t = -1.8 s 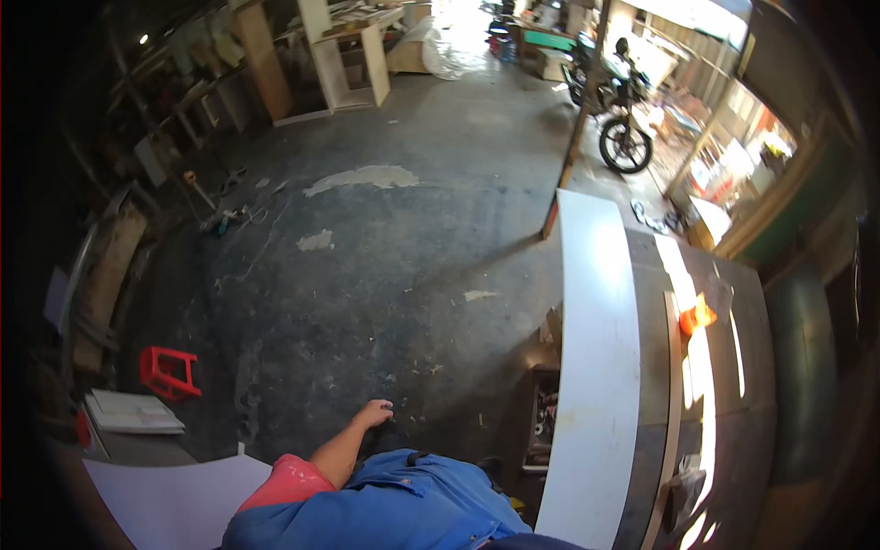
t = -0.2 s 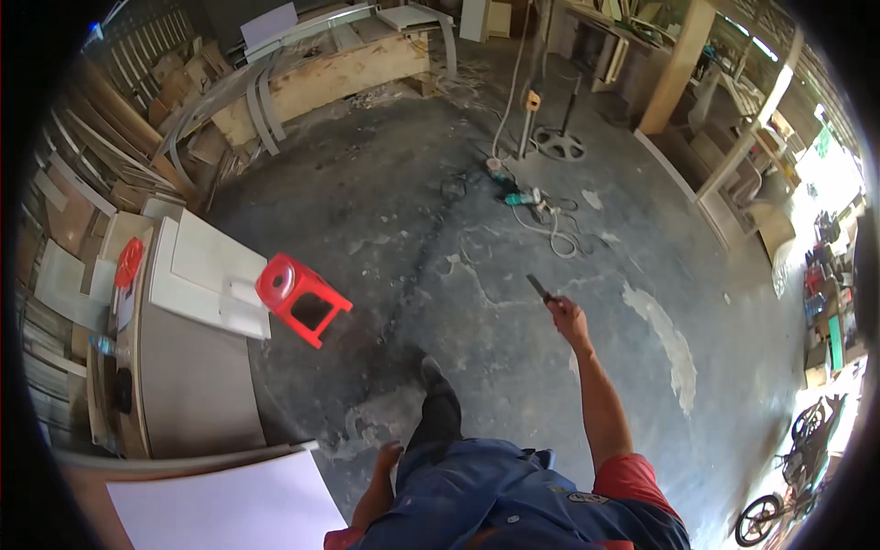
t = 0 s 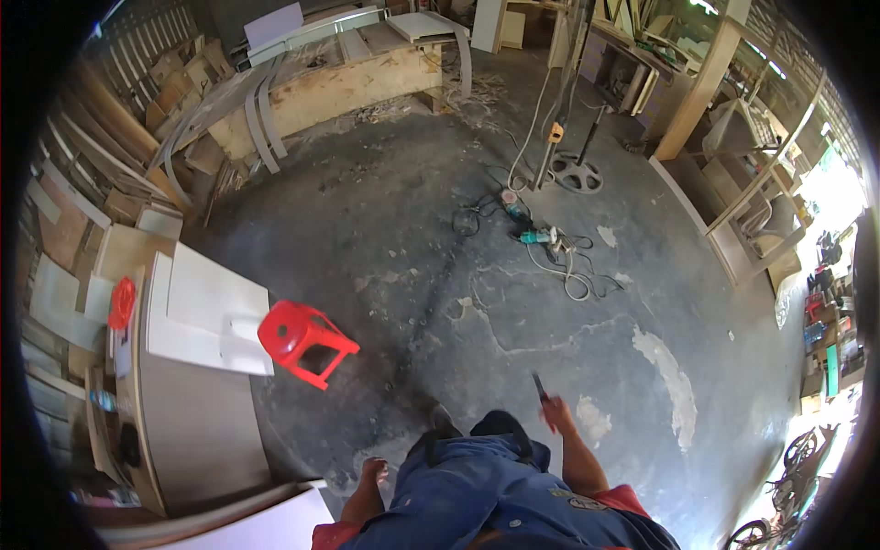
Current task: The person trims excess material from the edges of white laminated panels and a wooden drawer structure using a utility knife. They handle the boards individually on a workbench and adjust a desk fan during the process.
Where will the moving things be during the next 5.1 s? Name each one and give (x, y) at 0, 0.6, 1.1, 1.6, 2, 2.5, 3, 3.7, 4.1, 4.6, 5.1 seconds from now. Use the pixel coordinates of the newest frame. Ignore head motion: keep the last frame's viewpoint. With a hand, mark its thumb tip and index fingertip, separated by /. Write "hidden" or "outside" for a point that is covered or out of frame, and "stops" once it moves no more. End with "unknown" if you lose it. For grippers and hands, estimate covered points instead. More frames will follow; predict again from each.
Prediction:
red utility knife: (543, 396) hidden hidden hidden (474, 87) (449, 49) (437, 42) (436, 44) (435, 47) (434, 49) (439, 44)
left hand: (375, 464)/(376, 463) (355, 296)/(355, 297) (348, 210)/(350, 211) (367, 136)/(368, 137) (391, 94)/(392, 96) (397, 36)/(394, 35) (397, 37)/(390, 36) unknown
right hand: (523, 397)/(524, 407) (498, 281)/(502, 297) (457, 152)/(462, 158) (468, 187)/(469, 192) (473, 87)/(475, 89) (449, 50)/(452, 50) (438, 42)/(440, 43) (438, 43)/(439, 44) (437, 48)/(437, 47) (437, 51)/(437, 49) (437, 43)/(439, 45)

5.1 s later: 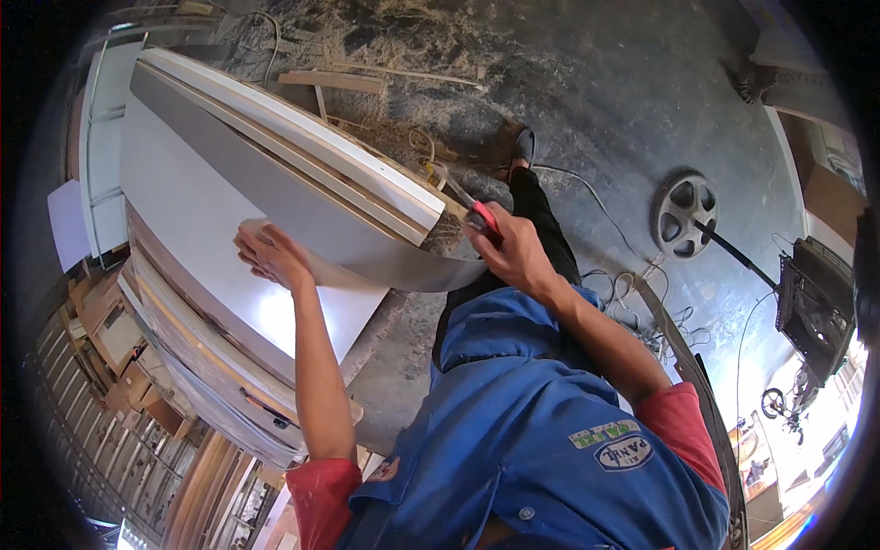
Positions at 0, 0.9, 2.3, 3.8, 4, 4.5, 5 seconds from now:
red utility knife: (480, 217) (614, 114) outside (154, 20) (152, 25) (138, 48) (138, 48)
left hand: (264, 224)/(240, 229) (274, 234)/(249, 248) (216, 259)/(209, 277) (159, 47)/(148, 63) (174, 31)/(172, 45) (155, 36)/(166, 48) outside/(209, 10)
right hand: (473, 232)/(478, 219) (615, 125)/(615, 117) outside (153, 15)/(155, 20) (150, 21)/(153, 27) (136, 43)/(138, 49) (138, 43)/(138, 50)

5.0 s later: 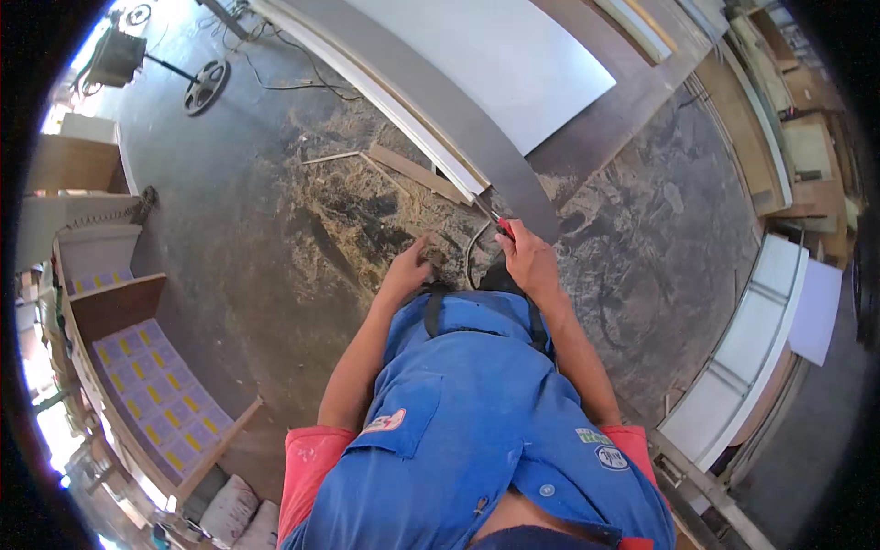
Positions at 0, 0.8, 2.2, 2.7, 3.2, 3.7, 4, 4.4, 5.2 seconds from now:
red utility knife: (503, 227) (497, 226) (491, 235) (526, 245) (524, 245) (514, 228) (516, 225) (511, 223) (512, 242)
left hand: (425, 263)/(422, 236) (375, 318)/(377, 314) (412, 139)/(420, 107) (481, 198)/(469, 199) (463, 196)/(465, 199) (401, 274)/(399, 273) (392, 301)/(392, 298) stops
right hand: (501, 237)/(509, 229) (492, 232)/(503, 229) (484, 242)/(494, 238) (516, 249)/(525, 246) (518, 251)/(527, 248) (507, 235)/(522, 232) (509, 233)/(525, 232) (506, 232)/(523, 231) (507, 250)/(522, 249)

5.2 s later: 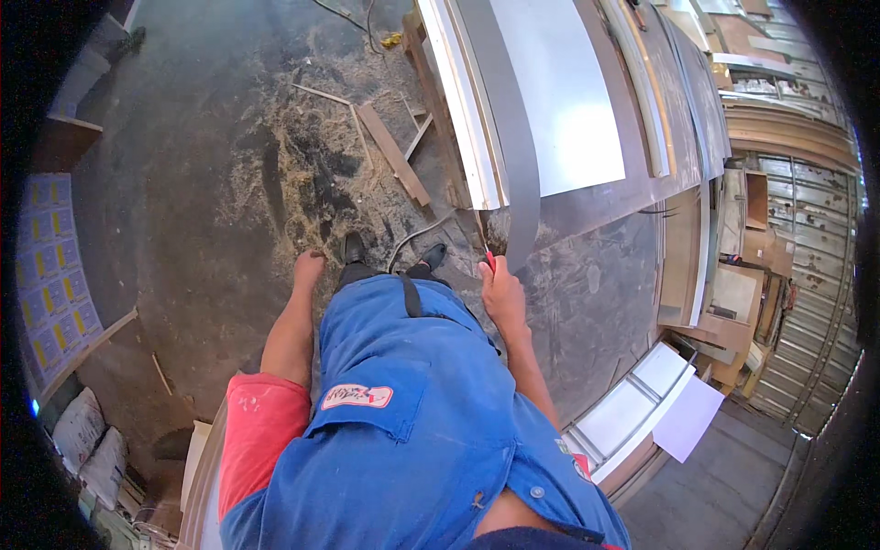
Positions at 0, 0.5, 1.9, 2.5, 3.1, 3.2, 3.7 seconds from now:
red utility knife: (490, 260) (503, 240) (612, 141) (493, 269) (448, 235) (448, 232) (426, 226)
white laminated wooden panel: (536, 89) (536, 89) (536, 89) (516, 60) (513, 73) (512, 71) (498, 58)
long gray laminate strip: (502, 96) (502, 96) (572, 29) (581, 61) stops
left hand: (320, 259)/(321, 255) (321, 254)/(322, 248) (412, 84)/(406, 52) (430, 9)/outside (426, 55)/(445, 21) (419, 41)/(414, 7) (414, 18)/(407, 35)
right hand: (484, 265)/(494, 269) (491, 241)/(506, 240) (601, 149)/(621, 138) (497, 249)/(488, 254) (453, 227)/(446, 214) (454, 224)/(447, 211) (434, 217)/(425, 204)

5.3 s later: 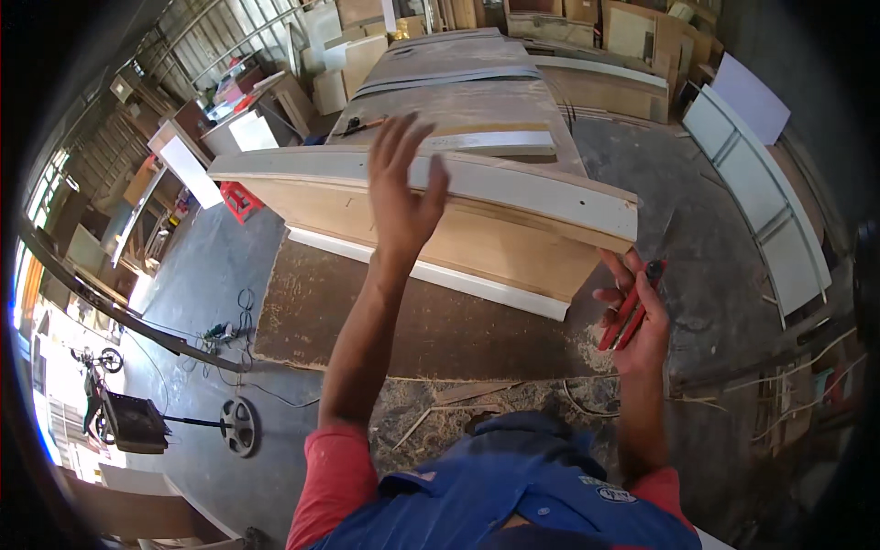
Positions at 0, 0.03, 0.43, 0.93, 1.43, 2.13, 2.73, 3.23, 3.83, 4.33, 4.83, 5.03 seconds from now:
red utility knife: (646, 279) (649, 280) (651, 293) (679, 247) (658, 212) (665, 218) (649, 206) (663, 220) (657, 207) (656, 228) (664, 227) (666, 223)
white laminated wooden panel: (433, 227) (437, 228) (468, 217) (463, 224) (446, 228) stops
left hand: (433, 172)/(426, 142) (453, 160)/(447, 132) (477, 141)/(467, 142) (456, 134)/(450, 139) (438, 129)/(434, 132) (373, 126)/(362, 147) stops
right hand: (653, 272)/(629, 248) (652, 271)/(629, 247) (656, 288)/(634, 282) (689, 241)/(662, 248) (671, 203)/(643, 224) (668, 210)/(653, 241) (659, 189)/(638, 223) (669, 210)/(653, 243) (665, 189)/(647, 219) (660, 209)/(643, 239) (673, 209)/(650, 238) (673, 205)/(652, 238)

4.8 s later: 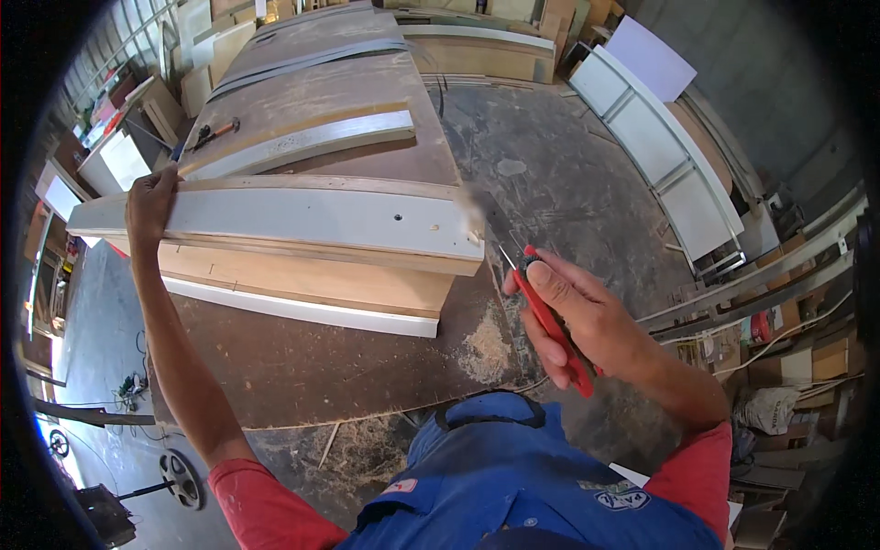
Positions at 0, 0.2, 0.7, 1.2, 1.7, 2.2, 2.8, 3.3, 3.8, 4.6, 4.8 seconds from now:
red utility knife: (529, 279) (532, 271) (536, 252) (511, 289) (543, 222) (534, 199) (528, 203) (527, 202) (528, 219) (527, 230) (523, 225)
white laminated wooden panel: (289, 254) (286, 255) (286, 259) (293, 253) (304, 230) (302, 233) (304, 240) (291, 244) (300, 250) (296, 248) (292, 248)
left hand: (172, 163)/(173, 187) (171, 164)/(171, 188) (170, 166)/(171, 189) (177, 155)/(175, 178) (203, 128)/(196, 150) (203, 128)/(197, 151) (199, 135)/(193, 152) (192, 144)/(185, 161) (188, 153)/(184, 167) stops
right hand: (543, 256)/(509, 293) (543, 247)/(512, 291) (546, 226)/(522, 280) (521, 307)/(504, 304) (530, 243)/(539, 200) (527, 216)/(535, 178) (517, 217)/(535, 189) (535, 193)/(536, 177) (523, 222)/(527, 195) (517, 239)/(529, 209) (515, 236)/(528, 209)

